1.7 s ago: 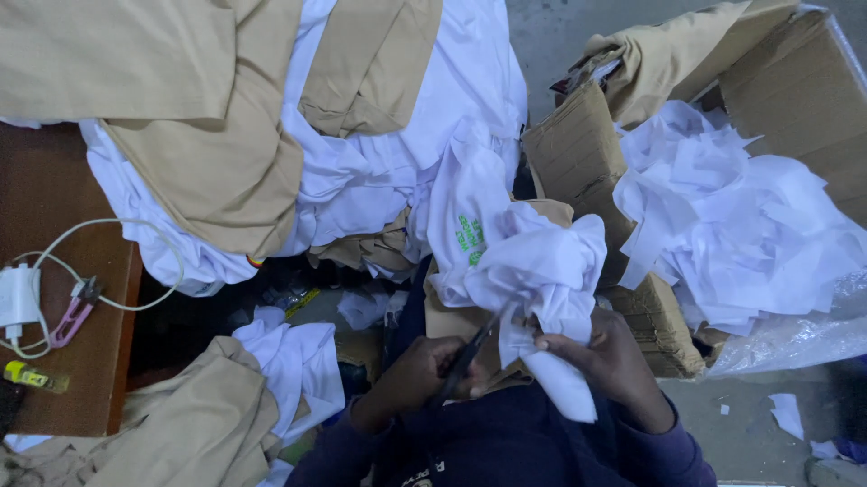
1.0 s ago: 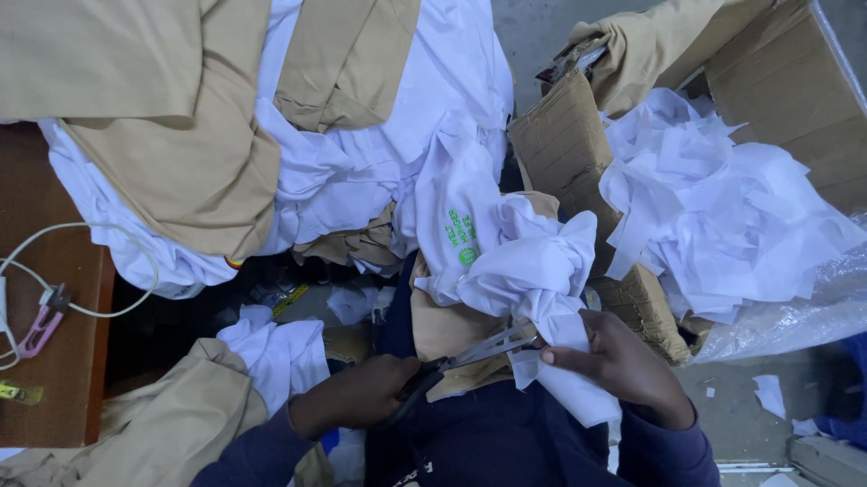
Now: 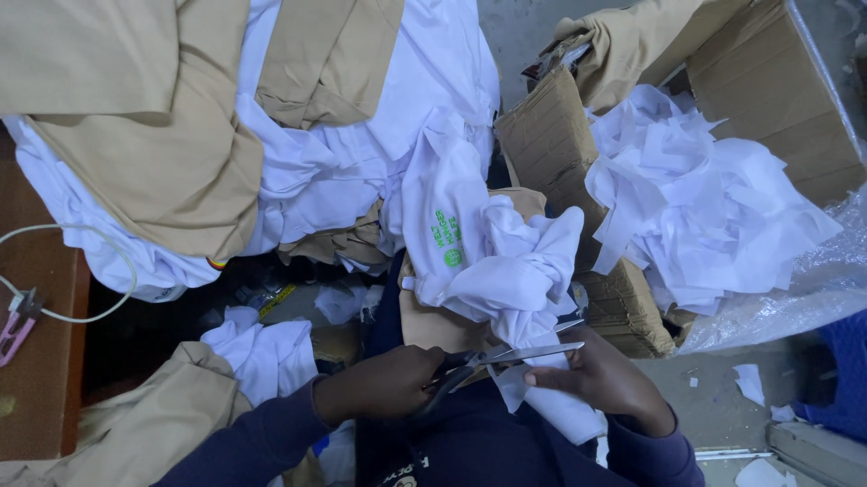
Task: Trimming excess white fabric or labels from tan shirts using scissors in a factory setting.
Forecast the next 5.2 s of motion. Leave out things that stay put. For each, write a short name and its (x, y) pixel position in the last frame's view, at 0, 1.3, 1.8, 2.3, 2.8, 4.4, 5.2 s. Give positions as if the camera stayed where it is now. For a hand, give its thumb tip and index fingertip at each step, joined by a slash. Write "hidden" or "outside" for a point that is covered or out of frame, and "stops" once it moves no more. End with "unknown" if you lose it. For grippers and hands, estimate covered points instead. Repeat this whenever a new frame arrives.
black-handled scissors: (481, 361) (468, 269) (451, 248) (457, 345) (449, 385) (454, 310) (406, 283)
small white backing scrap: hidden hidden hidden hidden (532, 354) (575, 315) (575, 315)
left hand: (454, 387)/(447, 380) (473, 332)/(478, 323) (485, 304)/(483, 294) (435, 393)/(433, 383) (418, 429)/(411, 425) (485, 329)/(466, 296) (469, 316)/(447, 303)
right hand: (524, 375)/(535, 368) (636, 219)/(642, 208) (602, 240)/(605, 239) (505, 362)/(510, 356) (543, 340)/(531, 343) (531, 336)/(497, 350) (536, 316)/(535, 301)

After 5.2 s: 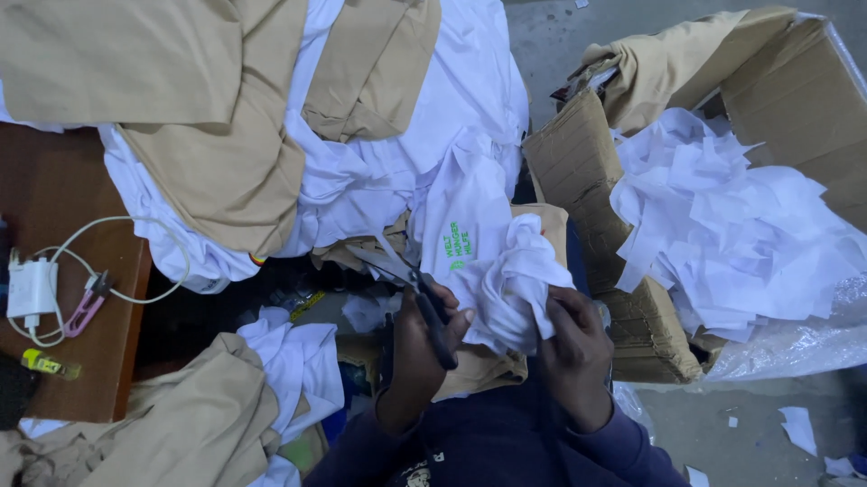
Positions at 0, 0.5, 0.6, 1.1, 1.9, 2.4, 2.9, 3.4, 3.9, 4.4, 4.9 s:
black-handled scissors: (417, 281) (423, 258) (400, 246) (435, 249) (441, 237) (442, 252) (440, 252) (451, 381) (467, 347) (469, 340) (468, 339)
white shirt with green logo: (488, 257) (486, 258) (483, 256) (483, 256) (477, 249) (478, 248) (483, 250) (480, 251) (478, 248) (471, 253) (466, 250)
white backing offcut: hidden hidden hidden hidden hidden hidden (528, 271) (557, 241) (537, 265) (524, 286) (523, 292)
left hand: (476, 315)/(455, 302) (453, 304)/(444, 289) (444, 289)/(433, 273) (464, 291)/(463, 289) (481, 297)/(481, 275) (471, 335)/(492, 285) (479, 291)/(466, 281) (440, 433)/(438, 421) (461, 392)/(449, 394) (466, 386)/(458, 359) (462, 379)/(461, 365)
right hand: (542, 319)/(541, 303) (565, 302)/(550, 287) (542, 312)/(541, 319) (539, 308)/(559, 318) (545, 287)/(530, 287) (503, 315)/(513, 298) (517, 300)/(504, 314) (547, 260)/(528, 274) (516, 290)/(515, 319) (504, 312)/(501, 325) (502, 316)/(509, 339)

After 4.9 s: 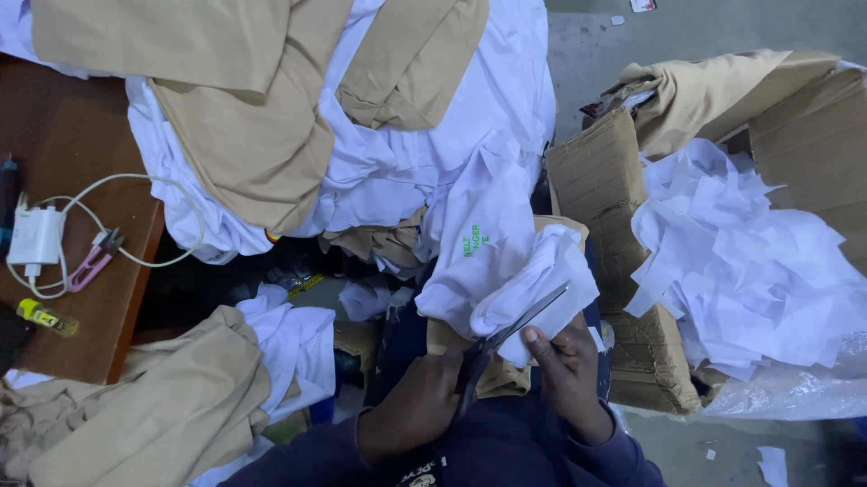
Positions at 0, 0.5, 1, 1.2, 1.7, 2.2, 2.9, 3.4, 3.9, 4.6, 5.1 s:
black-handled scissors: (488, 346) (488, 350) (483, 348) (486, 345) (488, 330) (435, 237) (429, 252) (448, 268) (458, 261) (439, 255) (462, 365)
white shirt with green logo: (501, 257) (504, 255) (495, 253) (494, 252) (492, 253) (513, 264) (525, 263) (510, 252) (512, 258) (505, 257) (498, 254)
white backing offcut: (555, 308) (558, 310) (541, 307) (537, 310) (520, 329) (624, 291) hidden hidden hidden hidden hidden
left hand: (477, 386)/(477, 371) (469, 391)/(456, 387) (473, 404)/(471, 382) (477, 397)/(477, 357) (491, 378)/(482, 355) (459, 276)/(439, 254) (497, 282)/(493, 269) (500, 311)/(492, 284) (500, 309)/(507, 290) (493, 296)/(474, 283) (456, 411)/(445, 403)
right hand: (531, 330)/(533, 354) (559, 306)/(552, 294) (529, 316)/(524, 300) (526, 318)/(525, 291) (511, 327)/(509, 302) (627, 271)/(622, 270) (554, 319)/(550, 279) (552, 279)/(577, 264) (537, 322)/(526, 312) (546, 309)/(530, 322) (538, 296)/(538, 327)

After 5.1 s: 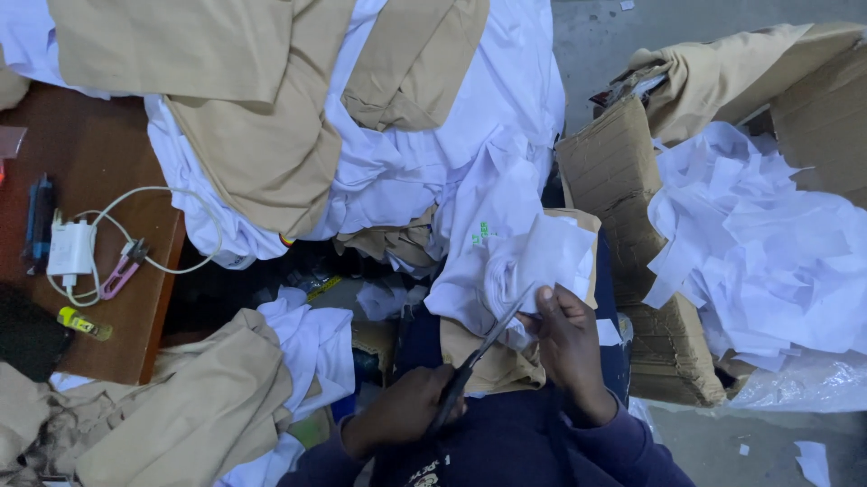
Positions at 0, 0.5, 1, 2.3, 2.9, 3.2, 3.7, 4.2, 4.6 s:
black-handled scissors: (471, 361) (452, 368) (471, 341) (473, 341) (441, 380) (467, 327) (574, 217) (554, 252) (445, 375)
white shirt with green logo: (501, 250) (500, 251) (494, 254) (494, 250) (513, 262) (517, 255) (524, 260) (520, 240) (512, 249)
white backing offcut: (558, 261) (556, 265) (552, 268) (541, 289) (587, 307) (528, 318) (500, 319) (530, 324) (570, 311)
left hand: (467, 407)/(456, 399) (439, 414)/(431, 408) (470, 372)/(456, 361) (464, 393)/(458, 393) (409, 408)/(396, 402) (481, 319)/(476, 309) (531, 232)/(521, 210) (516, 279)/(515, 263) (415, 404)/(410, 407)
right hand: (543, 290)/(545, 321) (536, 296)/(528, 311) (519, 316)/(510, 327) (518, 328)/(520, 338) (586, 292)/(571, 281) (535, 300)/(531, 306) (501, 303)/(493, 289) (545, 314)/(531, 319) (584, 299)/(565, 303)

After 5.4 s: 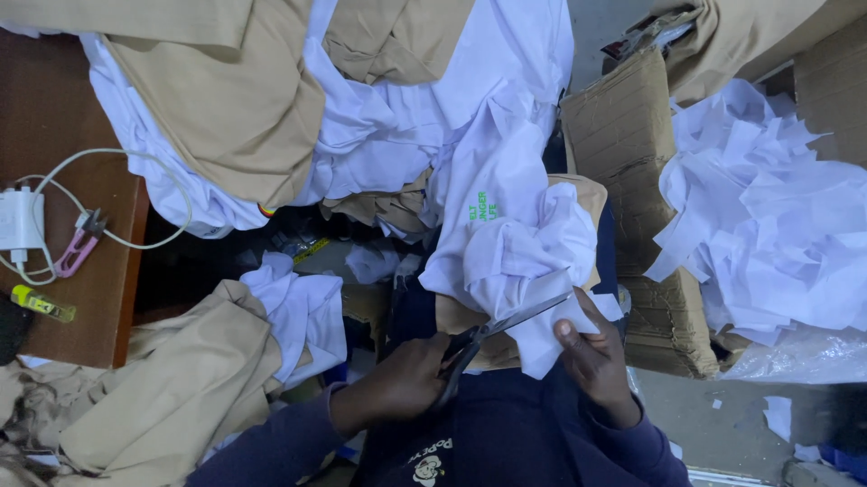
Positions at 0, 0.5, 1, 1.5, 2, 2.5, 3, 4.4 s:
black-handled scissors: (484, 331) (476, 339) (474, 355) (486, 350) (495, 310) (511, 303) (491, 278) (480, 257)
white shirt with green logo: (509, 230) (513, 237) (511, 235) (511, 232) (515, 227) (524, 231) (524, 231) (508, 249)
white backing offcut: (550, 327) (568, 335) (558, 345) (549, 345) (564, 331) (648, 324) (648, 328) (675, 245)
left hand: (458, 371)/(452, 363) (433, 360)/(432, 354) (446, 392)/(442, 376) (455, 389)/(451, 377) (474, 360)/(462, 358) (498, 359)/(490, 354) (494, 327)/(492, 327) (511, 319)/(486, 251)
right hand: (564, 322)/(553, 285) (614, 311)/(556, 292) (572, 332)/(593, 358) (548, 345)/(543, 335) (579, 322)/(576, 298) (653, 298)/(655, 270) (625, 304)/(626, 314) (523, 317)/(505, 310)

